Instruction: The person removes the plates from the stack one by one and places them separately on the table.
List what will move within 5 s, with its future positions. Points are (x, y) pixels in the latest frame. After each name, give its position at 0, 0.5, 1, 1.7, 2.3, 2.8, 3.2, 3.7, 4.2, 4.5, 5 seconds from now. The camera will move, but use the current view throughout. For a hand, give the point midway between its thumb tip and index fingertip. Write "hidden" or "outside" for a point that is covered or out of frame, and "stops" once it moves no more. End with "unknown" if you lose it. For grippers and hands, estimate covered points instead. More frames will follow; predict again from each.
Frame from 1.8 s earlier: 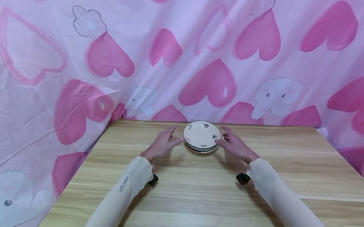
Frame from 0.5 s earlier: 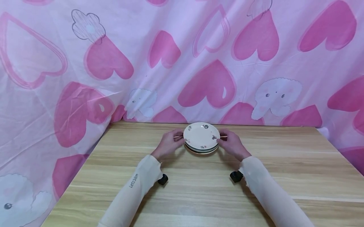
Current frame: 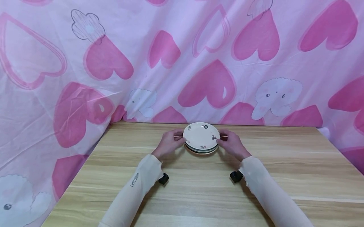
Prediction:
cream plate with small dark motifs: (201, 136) (201, 136) (200, 136) (194, 136) (181, 134) (176, 135) (168, 136) (164, 139) stops
left hand: (186, 136) (186, 136) (186, 137) (181, 135) (166, 135) (160, 136) (153, 137) (149, 140) stops

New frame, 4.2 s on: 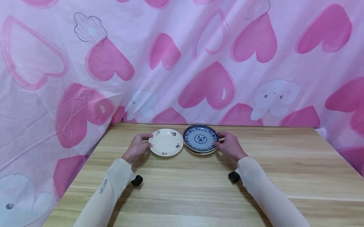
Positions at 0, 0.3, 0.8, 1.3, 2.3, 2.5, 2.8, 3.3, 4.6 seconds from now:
left hand: (151, 141) (151, 140) (150, 139) (150, 139) (154, 128) (159, 129) (170, 130) (178, 132) (185, 135)

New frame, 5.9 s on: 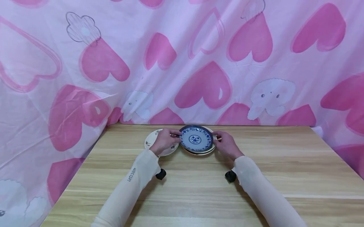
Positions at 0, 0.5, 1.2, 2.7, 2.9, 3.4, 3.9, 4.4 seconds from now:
blue patterned plate: (196, 139) (192, 138) (188, 139) (176, 149) (175, 152) (170, 160) (165, 170) (160, 177)
left hand: (182, 138) (179, 137) (173, 138) (161, 144) (160, 145) (157, 151) (154, 156) (152, 162)

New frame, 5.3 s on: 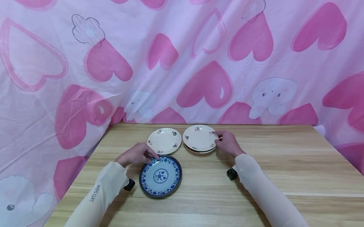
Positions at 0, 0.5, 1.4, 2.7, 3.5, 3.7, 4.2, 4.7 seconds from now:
white plate with flower sprigs: (200, 138) (200, 138) (200, 138) (200, 138) (204, 137) (205, 137) stops
left hand: (154, 162) (153, 152) (175, 136) (183, 138) (186, 139) stops

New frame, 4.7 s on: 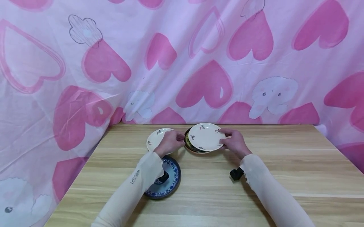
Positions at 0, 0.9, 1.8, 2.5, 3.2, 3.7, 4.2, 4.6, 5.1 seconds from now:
white plate with flower sprigs: (207, 137) (216, 135) (227, 133) (236, 134) (241, 137) stops
right hand: (222, 137) (231, 134) (242, 133) (251, 134) (257, 139) (256, 140) (255, 142) (255, 142) (229, 135)

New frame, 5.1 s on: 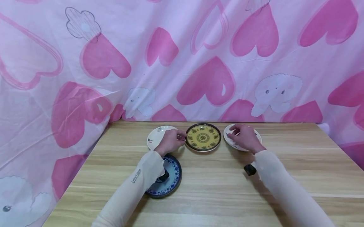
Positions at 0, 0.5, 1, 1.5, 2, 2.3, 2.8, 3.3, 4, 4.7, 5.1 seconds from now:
yellow plate with dark rim: (203, 137) (203, 137) (204, 137) (207, 137) (208, 137) (211, 135) (219, 136) (224, 141) (231, 152) (240, 169) (246, 173)
right hand: (231, 134) (218, 135) (219, 137) (222, 136) (224, 135) (227, 134) (236, 136) (241, 140) (246, 148) (254, 161) (260, 164)

